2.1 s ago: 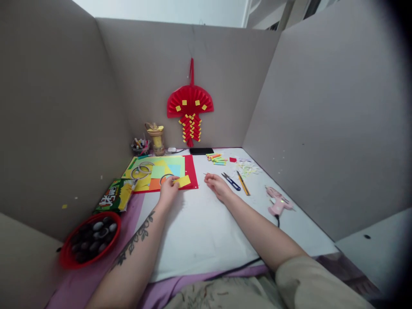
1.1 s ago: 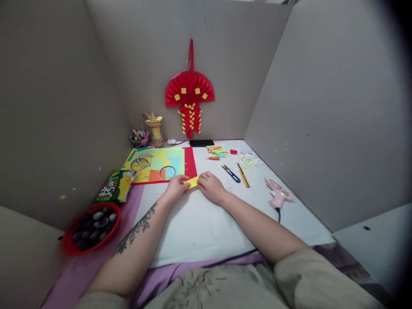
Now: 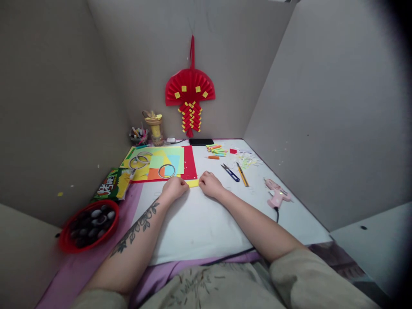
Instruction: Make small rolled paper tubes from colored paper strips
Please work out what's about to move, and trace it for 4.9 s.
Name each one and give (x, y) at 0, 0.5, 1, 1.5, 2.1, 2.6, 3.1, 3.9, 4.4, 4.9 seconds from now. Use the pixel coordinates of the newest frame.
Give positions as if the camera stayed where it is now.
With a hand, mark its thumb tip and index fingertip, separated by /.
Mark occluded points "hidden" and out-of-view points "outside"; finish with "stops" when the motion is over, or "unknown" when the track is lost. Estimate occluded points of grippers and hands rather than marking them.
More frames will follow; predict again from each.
left hand: (186, 186)/(184, 191) (186, 186)/(184, 190) (186, 187)/(185, 189) (188, 188)/(189, 191) (182, 192)/(184, 195) (189, 181)/(186, 185) (188, 185)/(187, 187) (186, 185)/(187, 182) (190, 188)/(190, 191) (181, 185)/(183, 187)

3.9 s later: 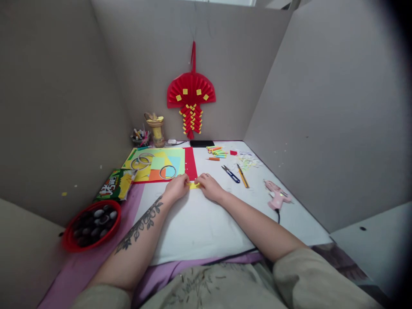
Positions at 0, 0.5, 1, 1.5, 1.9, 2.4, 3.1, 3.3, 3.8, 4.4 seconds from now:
left hand: (187, 185)/(188, 183) (191, 189)/(191, 192) (182, 186)/(184, 188) (184, 190)/(186, 193) (189, 182)/(187, 187) (192, 183)/(191, 189) (195, 183)/(194, 187) (195, 183)/(194, 187) (196, 190)/(195, 194) (197, 191)/(197, 193)
right hand: (200, 185)/(194, 184) (202, 189)/(200, 192) (206, 187)/(201, 191) (210, 185)/(204, 185) (202, 186)/(206, 194) (130, 215)/(130, 215) (101, 229)/(105, 215) (93, 227)/(105, 216) (119, 236)/(122, 229) (106, 213)/(104, 204)

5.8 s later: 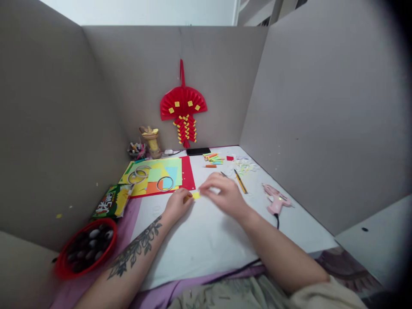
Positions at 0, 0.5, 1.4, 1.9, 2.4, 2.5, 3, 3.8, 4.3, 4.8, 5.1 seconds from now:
yellow craft knife: (241, 182) (240, 177) (207, 190) (213, 196) stops
left hand: (191, 198)/(192, 198) (189, 203)/(190, 199) (187, 201)/(194, 201) (191, 203)/(198, 202) (195, 201)/(196, 199) (191, 197)/(194, 196) (173, 186)/(172, 189) (188, 201)/(189, 202) (190, 202)/(197, 203) (192, 202)/(199, 200) (190, 201)/(195, 198)
right hand: (207, 191)/(207, 195) (246, 183)/(246, 179) (213, 193)/(210, 192) (218, 196)/(213, 195) (217, 197)/(210, 196) (217, 197)/(209, 196) (214, 197)/(209, 196) (214, 195)/(208, 194) (214, 195)/(208, 194) stops

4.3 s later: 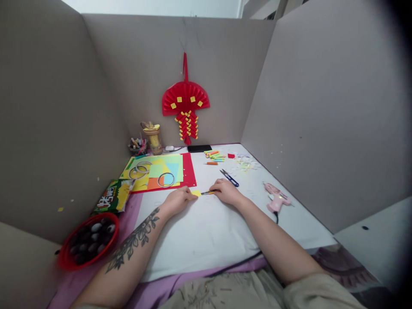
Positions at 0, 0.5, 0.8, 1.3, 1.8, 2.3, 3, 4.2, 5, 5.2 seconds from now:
yellow craft knife: (212, 193) (212, 194) (212, 194) (210, 193) (210, 190) (210, 191) (208, 193) (205, 199) (207, 193) (204, 197)
left hand: (190, 198)/(198, 199) (192, 198)/(200, 196) (190, 196)/(196, 194) (188, 193)/(190, 193) (190, 194)/(195, 194) stops
right hand: (215, 191)/(208, 190) (215, 194)/(208, 193) (216, 194)/(209, 193) (213, 192)/(207, 191) (213, 189)/(207, 188) (212, 190)/(207, 189) (211, 192)/(206, 192) (207, 198)/(201, 198) (211, 194)/(205, 193) (208, 196)/(202, 195)

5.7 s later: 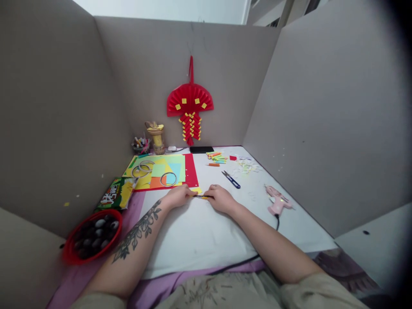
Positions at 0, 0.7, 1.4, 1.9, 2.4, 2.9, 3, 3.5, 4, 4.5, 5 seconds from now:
yellow craft knife: (205, 197) (199, 202) (239, 177) (246, 185) stops
thin yellow paper strip: hidden hidden hidden hidden (199, 190) (216, 181) stops
left hand: (189, 196)/(198, 195) (189, 197)/(198, 197) (188, 191)/(189, 193) (187, 195)/(187, 197) (190, 198)/(185, 195) (190, 196)/(190, 196) stops
right hand: (209, 197)/(203, 197) (203, 201)/(197, 201) (241, 179)/(241, 177) (200, 192)/(199, 191) (204, 189)/(203, 191) (213, 180)/(210, 180) (205, 187)/(205, 189) (202, 197)/(197, 198) (199, 193)/(198, 195) (201, 191)/(200, 193) (201, 188)/(201, 191)

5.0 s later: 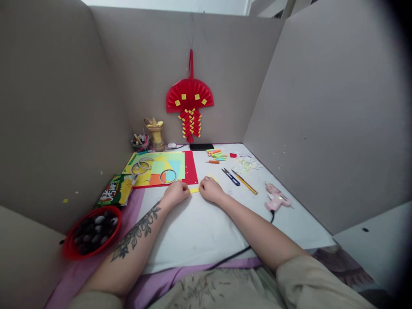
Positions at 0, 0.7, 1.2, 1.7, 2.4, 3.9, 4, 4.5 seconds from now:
right hand: (201, 186)/(200, 189) (203, 188)/(201, 185) (196, 193)/(194, 195) (210, 186)/(204, 187) (202, 186)/(200, 189) (209, 184)/(204, 184) (207, 185)/(203, 185) (230, 175)/(232, 173)

